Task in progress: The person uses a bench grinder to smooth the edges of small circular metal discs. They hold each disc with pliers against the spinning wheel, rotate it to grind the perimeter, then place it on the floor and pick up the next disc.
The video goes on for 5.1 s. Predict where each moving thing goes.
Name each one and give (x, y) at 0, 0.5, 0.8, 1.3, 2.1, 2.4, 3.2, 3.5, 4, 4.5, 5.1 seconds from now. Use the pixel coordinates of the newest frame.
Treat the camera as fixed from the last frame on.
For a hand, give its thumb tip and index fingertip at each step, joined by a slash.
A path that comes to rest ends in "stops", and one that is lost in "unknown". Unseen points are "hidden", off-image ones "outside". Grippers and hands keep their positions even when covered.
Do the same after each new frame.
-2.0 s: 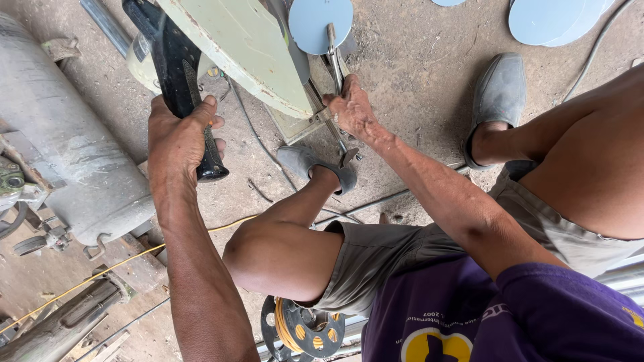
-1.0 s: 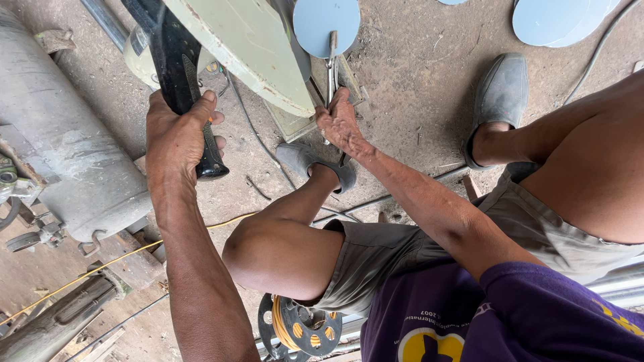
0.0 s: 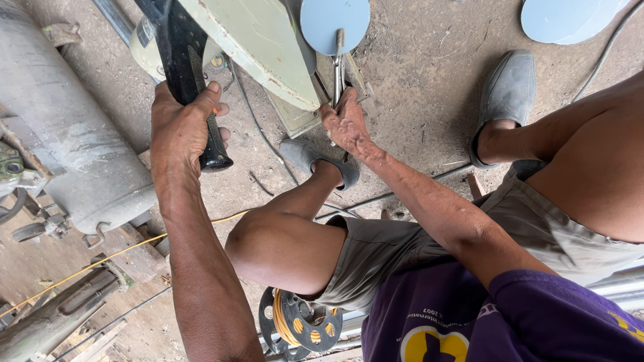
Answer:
light blue metal disc: (335, 21) (334, 23) (334, 26) (329, 14) (339, 30) (328, 10) (327, 16) (334, 23) (317, 6) (322, 4) (332, 18)
steel locking pliers: (338, 72) (342, 73) (348, 79) (359, 58) (389, 54) (380, 29) (375, 18) (372, 14) (375, 6) (372, 16) (380, 12)
right hand: (360, 81)/(337, 96) (334, 106)/(342, 101) (340, 101)/(343, 97) (357, 96)/(358, 71) (407, 83)/(400, 60) (395, 58)/(388, 43) (407, 32)/(400, 18) (403, 33)/(397, 20) (396, 26)/(391, 17) (383, 38)/(374, 19) (380, 29)/(386, 28)

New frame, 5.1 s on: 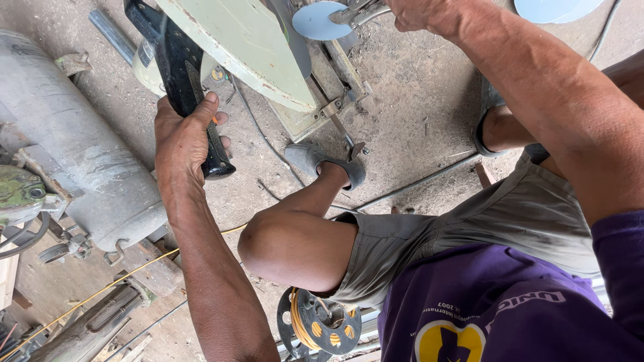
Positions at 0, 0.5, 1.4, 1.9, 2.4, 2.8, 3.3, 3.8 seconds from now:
light blue metal disc: (323, 21) (313, 11) (312, 16) (315, 13) outside outside (318, 17) (322, 17)
steel locking pliers: (369, 10) (363, 6) (356, 6) (367, 7) outside (350, 16) (359, 44) (342, 61)
right hand: (371, 26)/(376, 25) (379, 22)/(383, 19) (378, 29)/(377, 20) (386, 23)/(383, 11) (390, 11)/outside (356, 42)/(352, 27) (369, 77)/(367, 61) (342, 91)/(348, 53)

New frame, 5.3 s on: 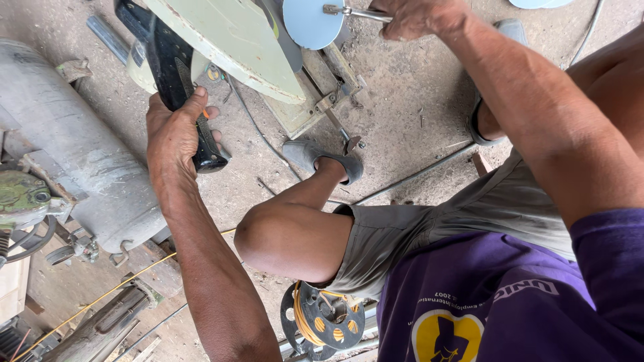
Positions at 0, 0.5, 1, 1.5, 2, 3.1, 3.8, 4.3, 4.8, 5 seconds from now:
light blue metal disc: (313, 17) (311, 16) (320, 23) (301, 21) (323, 54) (314, 64) (315, 32) (309, 51) (324, 25) (314, 29)
steel locking pliers: (367, 14) (364, 8) (372, 11) (343, 60) (360, 76) (366, 91) (357, 79) (359, 80) (351, 63) (341, 67)
right hand: (380, 34)/(371, 13) (375, 32)/(370, 13) (380, 16)/(390, 13) (368, 86)/(364, 55) (382, 96)/(378, 61) (380, 113)/(369, 106) (360, 107)/(355, 96) (368, 112)/(369, 96) (360, 93)/(358, 78) (351, 94)/(350, 78)

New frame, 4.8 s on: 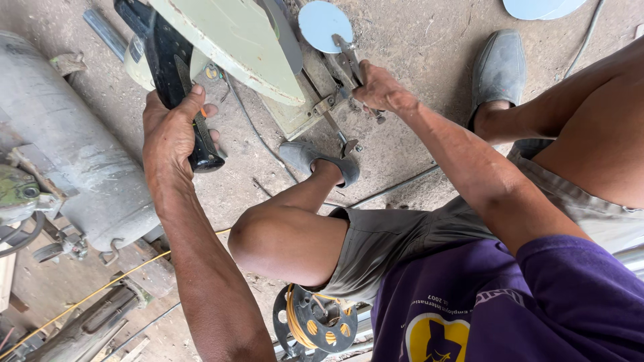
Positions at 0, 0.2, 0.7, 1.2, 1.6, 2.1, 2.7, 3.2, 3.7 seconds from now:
light blue metal disc: (325, 27) (315, 31) (317, 49) (322, 29) (310, 17) (303, 30) (307, 36) (321, 63) (329, 43)
steel locking pliers: (351, 66) (341, 70) (359, 80) (355, 66) (342, 52) (342, 74) (338, 87) (350, 102) (359, 79)
left hand: (200, 88)/(186, 85) (199, 85)/(184, 82) (200, 89)/(186, 88) (199, 89)/(185, 87) (201, 88)/(187, 88) (200, 85)/(185, 79) (199, 84)/(184, 86) (199, 82)/(187, 85) (212, 69)/(200, 82)
right hand: (359, 96)/(358, 81) (350, 97)/(349, 81) (367, 109)/(372, 97) (358, 93)/(359, 75) (354, 89)/(364, 55) (356, 108)/(363, 78) (345, 120)/(354, 99) (360, 129)/(365, 111) (366, 110)/(374, 85)

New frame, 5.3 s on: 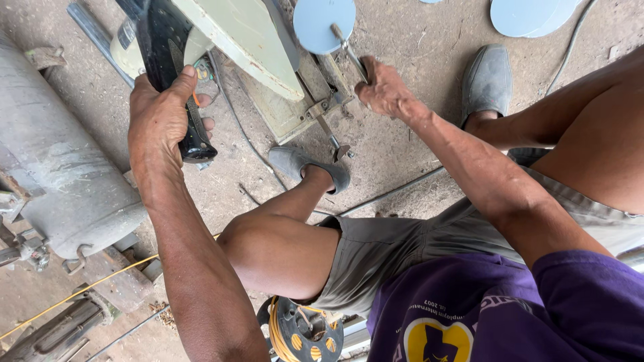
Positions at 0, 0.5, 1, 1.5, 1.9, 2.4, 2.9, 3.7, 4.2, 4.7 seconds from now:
light blue metal disc: (324, 22) (310, 12) (312, 17) (316, 29) (324, 41) (315, 26) (308, 12) stops
steel locking pliers: (355, 60) (328, 54) (344, 55) (366, 31) (366, 26) (361, 18) (364, 13) (321, 48) (322, 51) (328, 57)
right hand: (358, 87)/(355, 70) (331, 91)/(329, 72) (349, 86)/(346, 76) (372, 58)/(374, 42) (382, 50)/(387, 38) (379, 36)/(385, 30) outside/(373, 11) (324, 80)/(326, 56) (325, 76)/(326, 56) (333, 88)/(331, 60)

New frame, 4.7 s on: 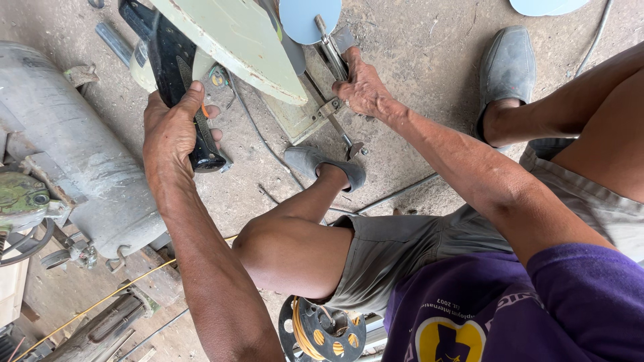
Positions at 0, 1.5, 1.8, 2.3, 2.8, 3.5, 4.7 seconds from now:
light blue metal disc: (310, 14) (336, 31) (323, 31) (319, 58) (315, 55) (313, 8) (327, 27)
steel locking pliers: (335, 56) (393, 42) (371, 63) (369, 98) (364, 82) (345, 47) (375, 47)
right hand: (342, 88)/(339, 60) (420, 55)/(405, 47) (369, 85)/(371, 75) (373, 121)/(371, 113) (373, 107)/(371, 95) (355, 76)/(357, 41) (384, 73)/(370, 52)

